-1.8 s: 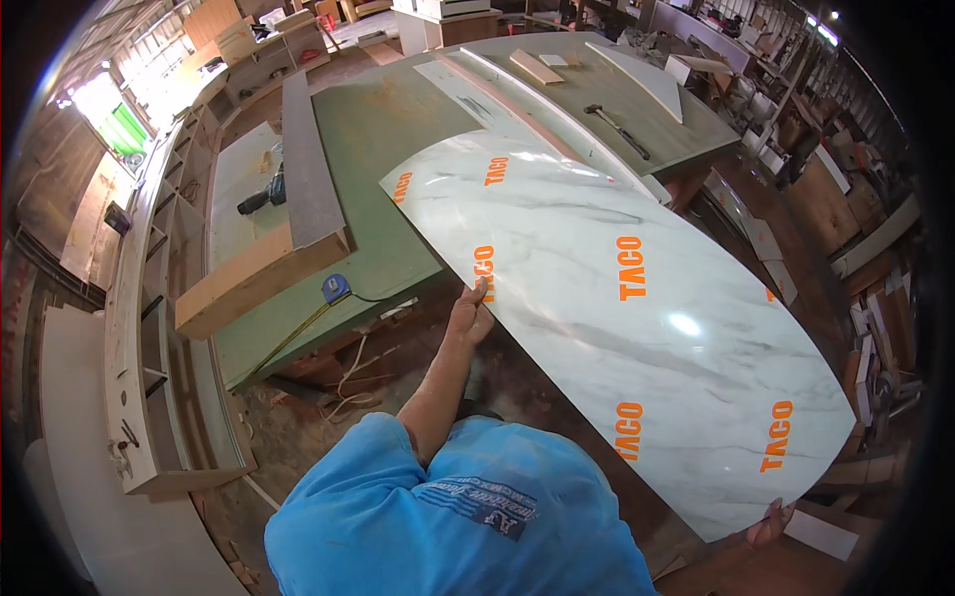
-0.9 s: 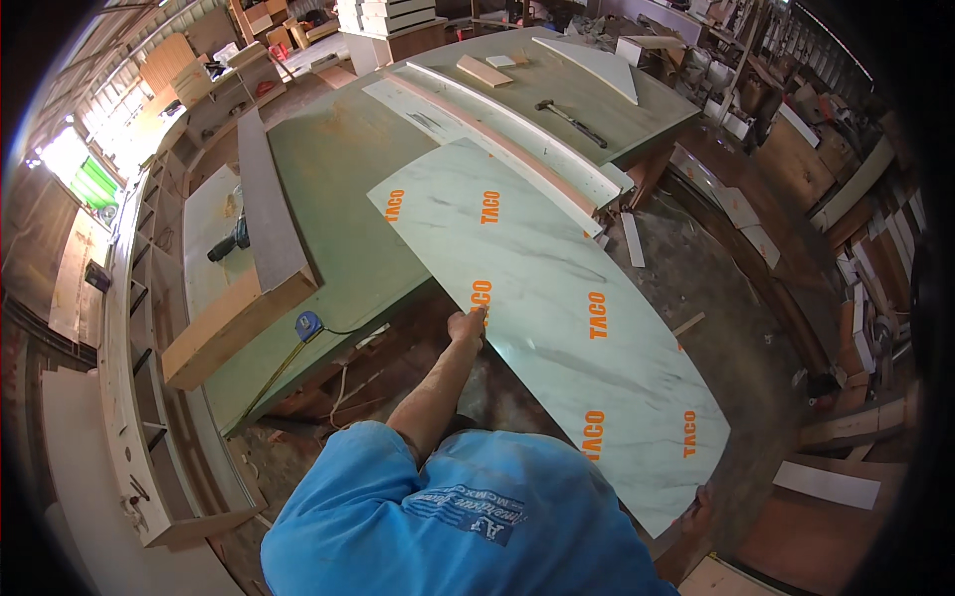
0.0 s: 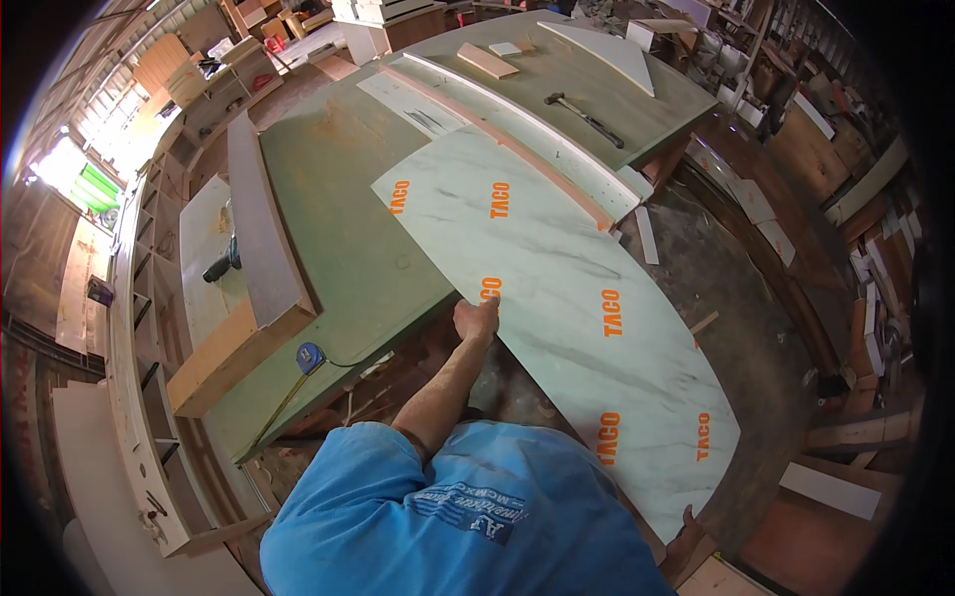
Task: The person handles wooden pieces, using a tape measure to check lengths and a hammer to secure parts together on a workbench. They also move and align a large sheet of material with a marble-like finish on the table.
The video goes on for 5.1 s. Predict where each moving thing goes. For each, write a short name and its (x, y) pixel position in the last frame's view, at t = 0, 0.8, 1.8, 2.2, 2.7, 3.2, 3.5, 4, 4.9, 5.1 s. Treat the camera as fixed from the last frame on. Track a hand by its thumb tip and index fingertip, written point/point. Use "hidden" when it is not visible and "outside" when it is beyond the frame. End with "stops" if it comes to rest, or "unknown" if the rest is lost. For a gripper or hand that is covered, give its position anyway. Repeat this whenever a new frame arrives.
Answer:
large marble-pattern TACO laminate sheet: (564, 301) (539, 266) (465, 203) (428, 169) (405, 147) (376, 131) (352, 119) (354, 108) (364, 103) (362, 103)
narrow marble laminate strip with dark back: hidden hidden (517, 168) (475, 134) (460, 121) (433, 107) (408, 98) (398, 90) stops
left hand: (495, 298)/(480, 312) (481, 280)/(465, 297) (426, 221)/(415, 236) (395, 192)/(384, 207) (378, 163)/(363, 179) (394, 187)/(386, 208) (421, 208)/(420, 227) (382, 178)/(378, 191) (366, 155)/(362, 168) (363, 155)/(359, 167)
right hand: (694, 506)/(691, 501) (695, 500)/(708, 489) (647, 446)/(656, 451) (607, 388)/(614, 400) (555, 336)/(563, 351) (487, 253)/(491, 261) (450, 205)/(450, 210) (411, 173)/(408, 181) (391, 157)/(389, 165) (389, 157)/(388, 166)

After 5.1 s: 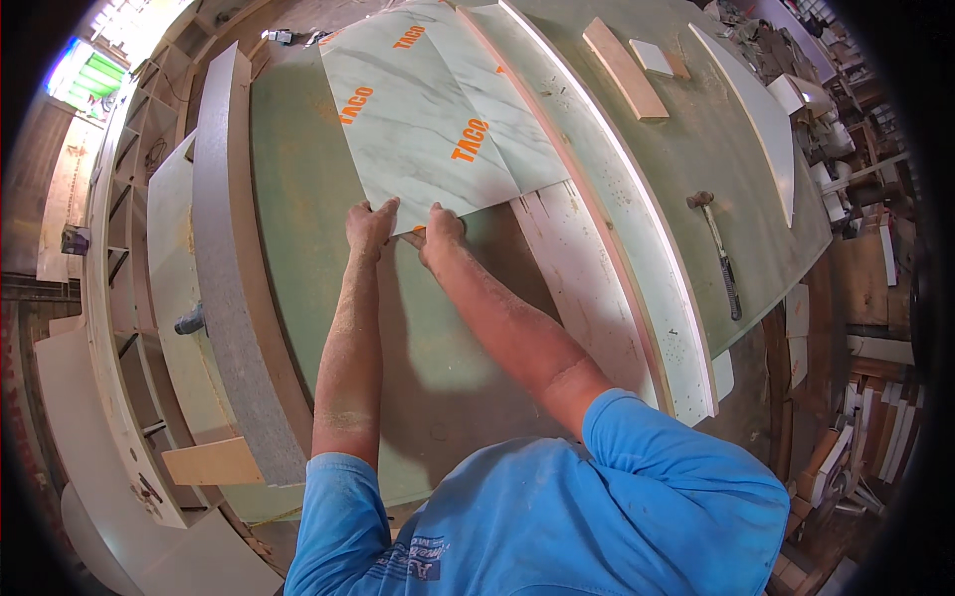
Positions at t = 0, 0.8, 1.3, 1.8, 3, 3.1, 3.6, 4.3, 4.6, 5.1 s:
large marble-pattern TACO laminate sheet: (407, 112) (390, 148) (367, 166) (360, 181) (372, 244) stops
narrow marble laminate strip with dark back: (485, 89) (483, 72) (461, 58) (480, 26) hidden hidden (223, 366) (240, 369) stops
left hand: (395, 201)/(385, 215) (370, 260)/(365, 268) (382, 361)/(381, 362) (385, 374)/(385, 375) (367, 475)/(365, 467) (358, 485)/(360, 475) (343, 498)/(346, 504) (306, 481)/(307, 464) (313, 471)/(311, 457) (365, 470)/(381, 449)
right hand: (435, 204)/(430, 209) (490, 102)/(494, 99) (479, 96)/(484, 71) (531, 53)/(534, 49) unknown

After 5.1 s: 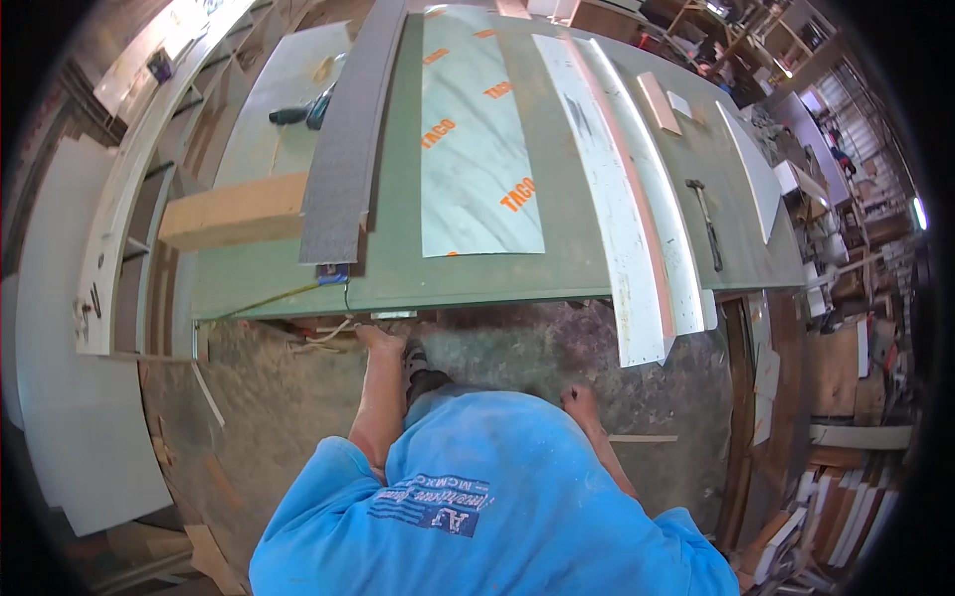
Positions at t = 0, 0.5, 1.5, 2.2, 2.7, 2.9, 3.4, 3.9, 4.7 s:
long flat white board: (604, 171) (604, 171) (604, 171) (604, 171) (596, 187) (625, 197) (676, 184) (719, 192) (703, 186)
left hand: (360, 316)/(381, 307) (341, 300)/(360, 279) (412, 381)/(406, 377) (496, 350)/(486, 357) (631, 314)/(629, 320) (666, 313)/(662, 315) (743, 271)/(740, 264) (763, 277)/(753, 280) (605, 308)/(594, 319)
right hand: (565, 391)/(567, 393) (583, 452)/(585, 449) (554, 415)/(558, 414) (547, 462)/(546, 464) (547, 479)/(548, 480) (543, 484)/(543, 485) (533, 468)/(538, 470) (529, 490)/(531, 491) (663, 390)/(658, 391)

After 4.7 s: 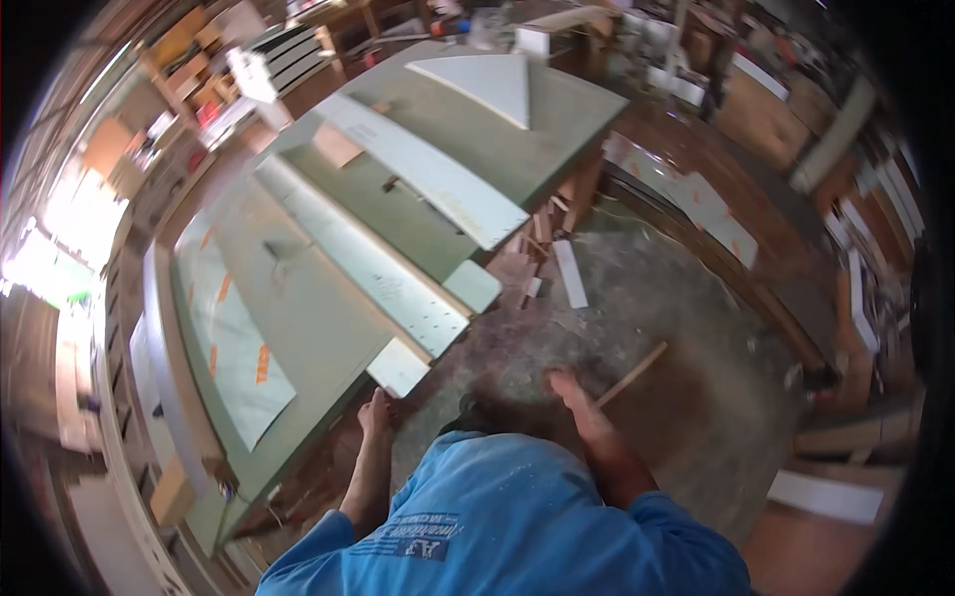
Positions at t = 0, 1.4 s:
white T-shaped wooden guide jig: (366, 268) (320, 270)
left hand: (379, 388)/(386, 399) (363, 407)/(353, 405)
right hand: (543, 371)/(542, 374) (428, 284)/(421, 280)

